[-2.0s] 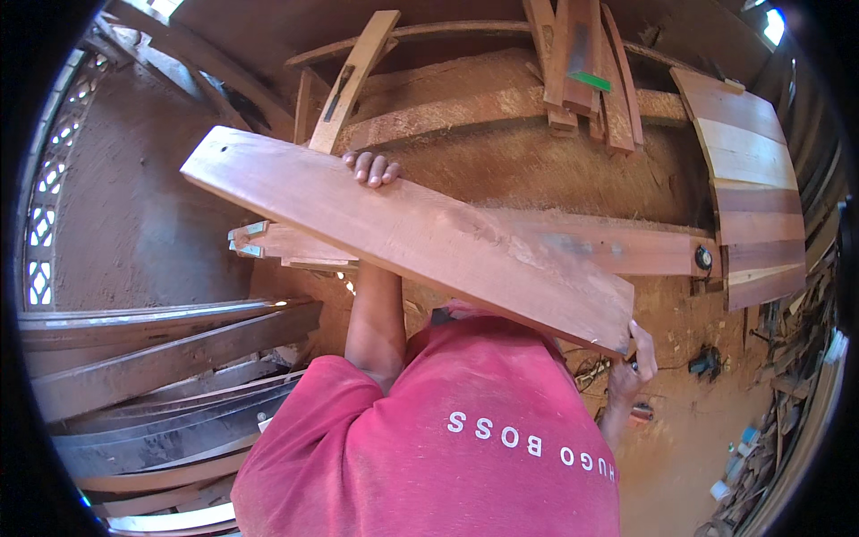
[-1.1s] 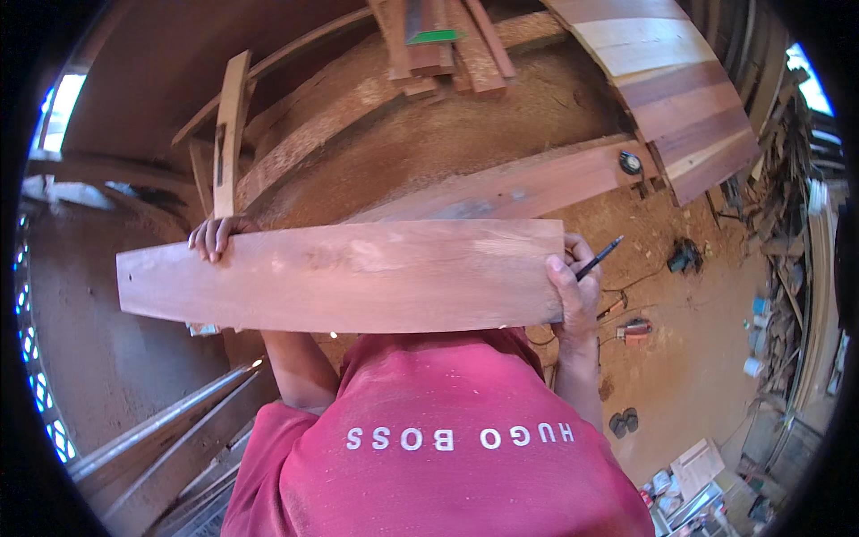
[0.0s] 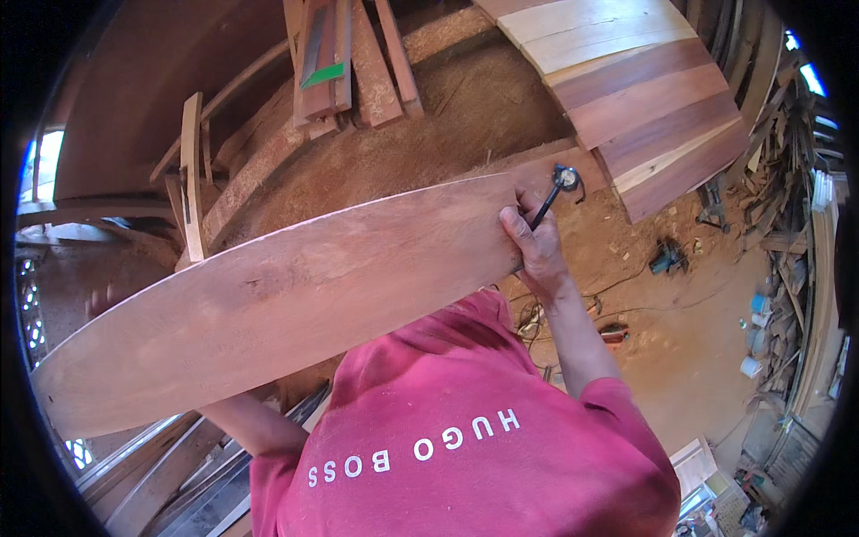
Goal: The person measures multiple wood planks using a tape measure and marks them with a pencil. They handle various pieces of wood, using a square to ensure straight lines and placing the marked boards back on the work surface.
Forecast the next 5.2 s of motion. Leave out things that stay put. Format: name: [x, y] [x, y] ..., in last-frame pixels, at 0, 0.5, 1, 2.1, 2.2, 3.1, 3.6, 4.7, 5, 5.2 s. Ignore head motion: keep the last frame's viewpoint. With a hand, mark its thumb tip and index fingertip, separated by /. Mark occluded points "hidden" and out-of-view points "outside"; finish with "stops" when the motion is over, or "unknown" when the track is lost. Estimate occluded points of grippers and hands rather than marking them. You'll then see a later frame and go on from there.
wide reddish plank with a hole: [295, 302] [403, 259] [405, 255] [392, 240] [395, 237] [394, 242] [386, 245] stops
black pen: [545, 205] [585, 193] [554, 168] [539, 151] [543, 155] [536, 209] [535, 212] [534, 211] [538, 209] [546, 211]
left hand: [111, 361]/[107, 343] [240, 331]/[246, 307] [288, 308]/[300, 287] [289, 329]/[259, 319] [289, 330]/[258, 317] [278, 323]/[262, 316] stops
right hand: [501, 217]/[495, 196] [548, 197]/[549, 186] [578, 190]/[582, 174] [529, 161]/[541, 167] [530, 162]/[542, 167] [536, 220]/[545, 214] [537, 218]/[547, 213] [545, 214]/[545, 208] stops

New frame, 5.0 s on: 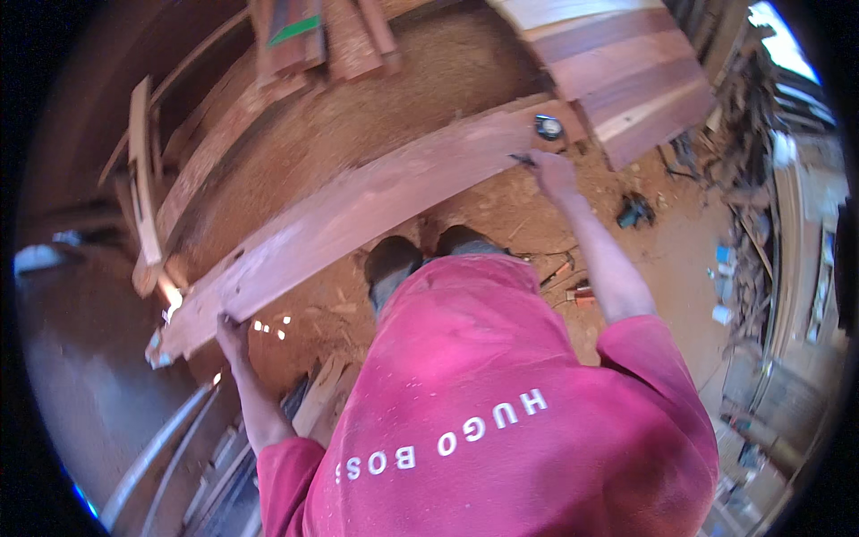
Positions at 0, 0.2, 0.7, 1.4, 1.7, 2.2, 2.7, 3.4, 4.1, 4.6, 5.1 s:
wide reddish plank with a hole: [362, 208] [357, 211] [351, 212] [306, 240] [317, 230] [318, 236] [328, 239] stops
black pen: [523, 160] [532, 160] [550, 149] [477, 154] [429, 160] [366, 223] [380, 387] [361, 401] [357, 391] [362, 390] [302, 384]
pale wooden plank: [141, 168] [141, 168] [141, 168] [141, 168] [141, 168] [141, 168] [141, 168] [141, 168] [120, 170] [126, 161] [129, 167]
wood chisel: [137, 192] [137, 192] [137, 192] [137, 192] [137, 192] [137, 192] [135, 184] [184, 185] [178, 201] stops
left hand: [246, 318]/[232, 311] [248, 319]/[233, 313] [263, 322]/[257, 323] [246, 320]/[269, 289] [210, 350]/[230, 335] [164, 268]/[166, 266] [152, 206]/[144, 202] [185, 201]/[185, 202] [155, 212]/[148, 211] [161, 206]/[144, 205] [169, 202]/[154, 199]
right hand: [527, 164]/[528, 156] [531, 163]/[531, 155] [543, 156]/[538, 139] [462, 151]/[464, 135] [413, 156]/[418, 142] [353, 219]/[364, 203] [374, 381]/[386, 381] [355, 396]/[361, 405] [353, 387]/[357, 398] [358, 389]/[362, 397] [360, 390]/[366, 393]

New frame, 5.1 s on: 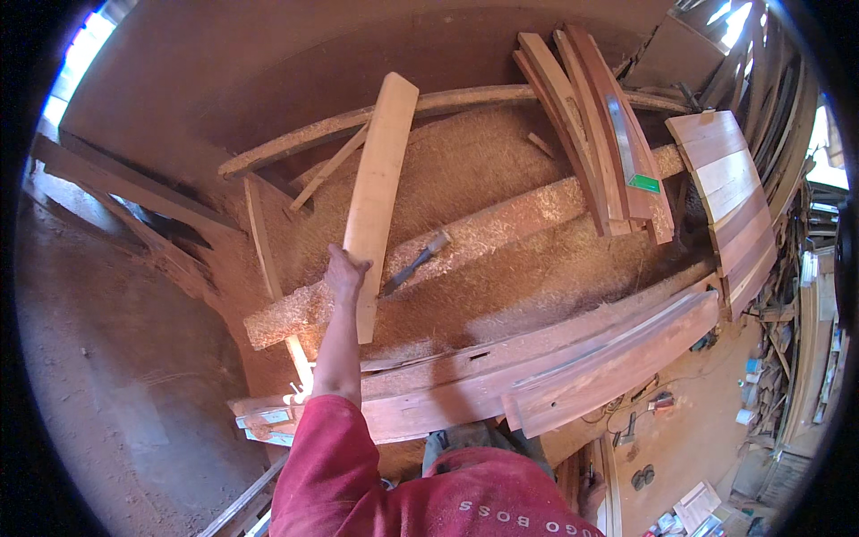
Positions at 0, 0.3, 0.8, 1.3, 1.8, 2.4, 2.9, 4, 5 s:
black pen: [600, 478] [606, 476] [624, 470] outside outside [699, 494] hidden [770, 483] hidden
pale wooden plank: [376, 195] [387, 199] [461, 315] [576, 497] [599, 512] [619, 456] [625, 463] [706, 399] [750, 362]
left hand: [377, 261]/[346, 245] [374, 264]/[357, 256] [440, 338]/[475, 307] [522, 517]/[602, 498] [567, 536]/[621, 491] [540, 532]/[532, 484] [626, 450]/[661, 434] [656, 312]/[668, 306] [702, 330]/[706, 300]
right hand: [581, 482]/[583, 483] [585, 472]/[586, 474] [588, 491]/[603, 442] outside outside [683, 500]/[683, 477] [675, 495]/[673, 476] [758, 475]/[776, 447] unknown

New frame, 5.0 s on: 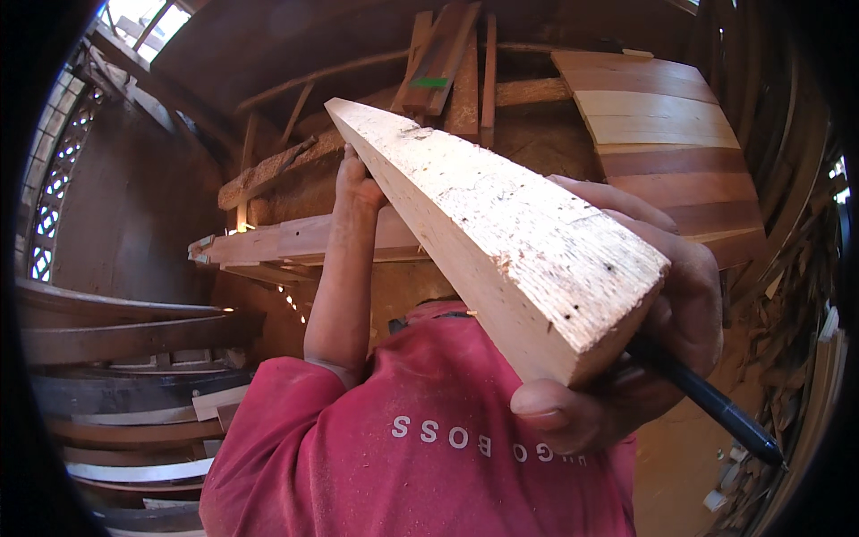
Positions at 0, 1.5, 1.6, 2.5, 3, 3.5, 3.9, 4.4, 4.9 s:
black pen: [711, 403] [312, 262] [332, 262] [587, 273] [589, 272] [594, 284] [599, 331] [593, 338] [566, 262]
pale wooden plank: [476, 215] [285, 137] [283, 135] [214, 110] [306, 79] [406, 141] [432, 213] [445, 213] [446, 220]
left hand: [349, 141]/[382, 125] [221, 156]/[240, 139] [216, 155]/[234, 140] [208, 113]/[200, 121] [291, 132]/[272, 120] [348, 177]/[351, 139] [401, 205]/[414, 186] [404, 237]/[425, 187] [400, 248]/[427, 192]
right hand: [472, 448]/[605, 208] [324, 221]/[307, 185] [323, 224]/[311, 197] [567, 246]/[573, 236] [571, 244]/[575, 235] [580, 256]/[588, 246] [587, 303]/[598, 295] [584, 311]/[593, 304] [559, 265]/[575, 256]

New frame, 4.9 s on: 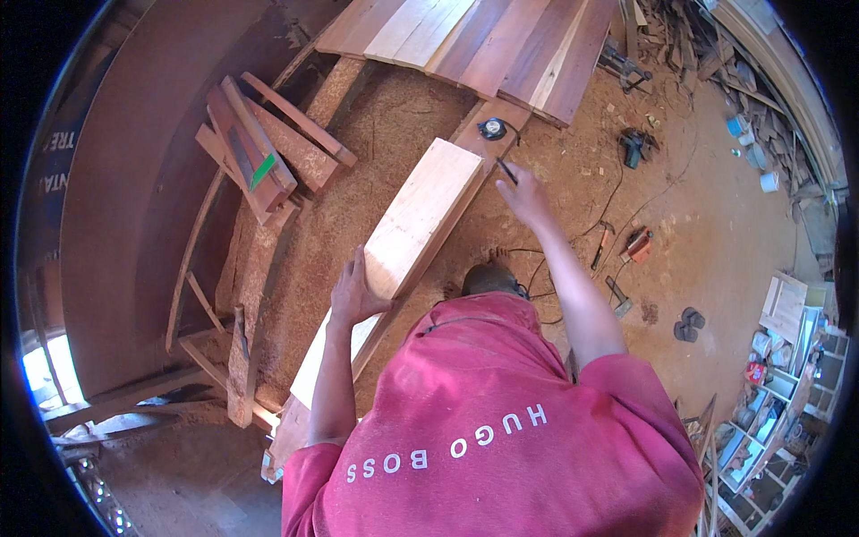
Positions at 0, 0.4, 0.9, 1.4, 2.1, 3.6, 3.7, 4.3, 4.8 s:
black pen: [507, 172] [482, 158] [491, 148] [495, 143] [494, 152] [268, 177] [272, 174] [364, 96] [368, 91]
pale wooden plank: [393, 248] [391, 259] [382, 281] [379, 286] [382, 285] [403, 296] stops
green-handled try square: [259, 165] [259, 165] [259, 165] [259, 165] [259, 165] [257, 181] [259, 179] [346, 108] [350, 105]
left hand: [389, 306]/[357, 247] [394, 304]/[359, 246] [301, 388]/[286, 386] [336, 405]/[311, 402] [336, 410]/[314, 406] [393, 347]/[379, 354] [399, 357]/[389, 366] [398, 365]/[392, 374] [404, 368]/[399, 378]
right hand: [505, 180]/[508, 161] [488, 172]/[484, 156] [491, 166]/[485, 150] [494, 160]/[492, 150] [492, 166]/[489, 153] [279, 179]/[274, 166] [284, 170]/[278, 158] [367, 102]/[361, 92] [369, 96]/[365, 85]

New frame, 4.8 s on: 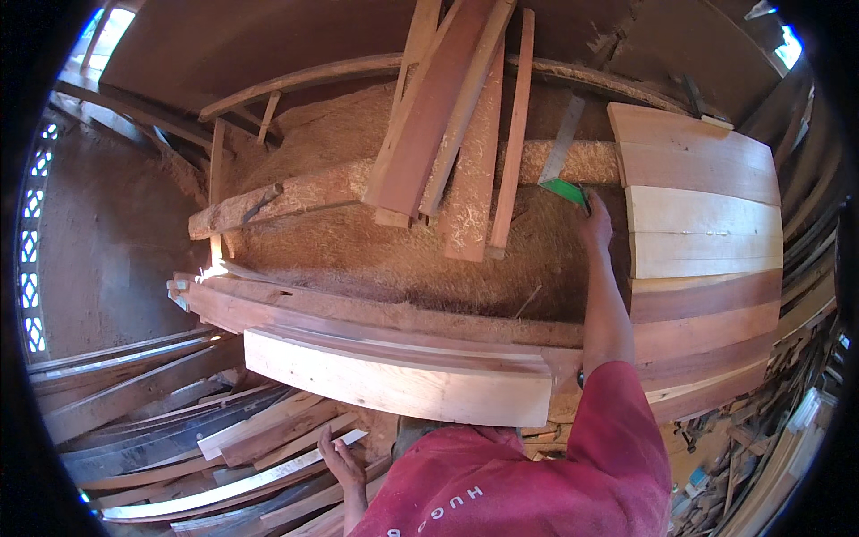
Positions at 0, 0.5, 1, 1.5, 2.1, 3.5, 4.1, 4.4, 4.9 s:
black pen: [585, 200] [484, 206] [441, 212] [491, 234] [471, 233] [625, 415] [584, 432] [591, 441] [627, 455]
narrow reddish-brown board: [474, 161] [474, 161] [474, 161] [477, 162] [485, 150] [575, 240] [603, 269] [591, 265] [534, 294]
left hand: [338, 440]/[328, 429] [344, 433]/[340, 424] [338, 439]/[337, 428] [335, 434]/[332, 421] [297, 384]/[297, 365] [392, 336]/[404, 319] [558, 228]/[559, 234] [580, 235]/[587, 237] [465, 216]/[490, 213]
right hand: [580, 206]/[590, 191] [472, 206]/[480, 198] [427, 224]/[440, 223] [474, 246]/[500, 227] [452, 250]/[508, 214] [596, 406]/[601, 387] [629, 402]/[590, 395] [628, 416]/[594, 400] [600, 458]/[619, 424]

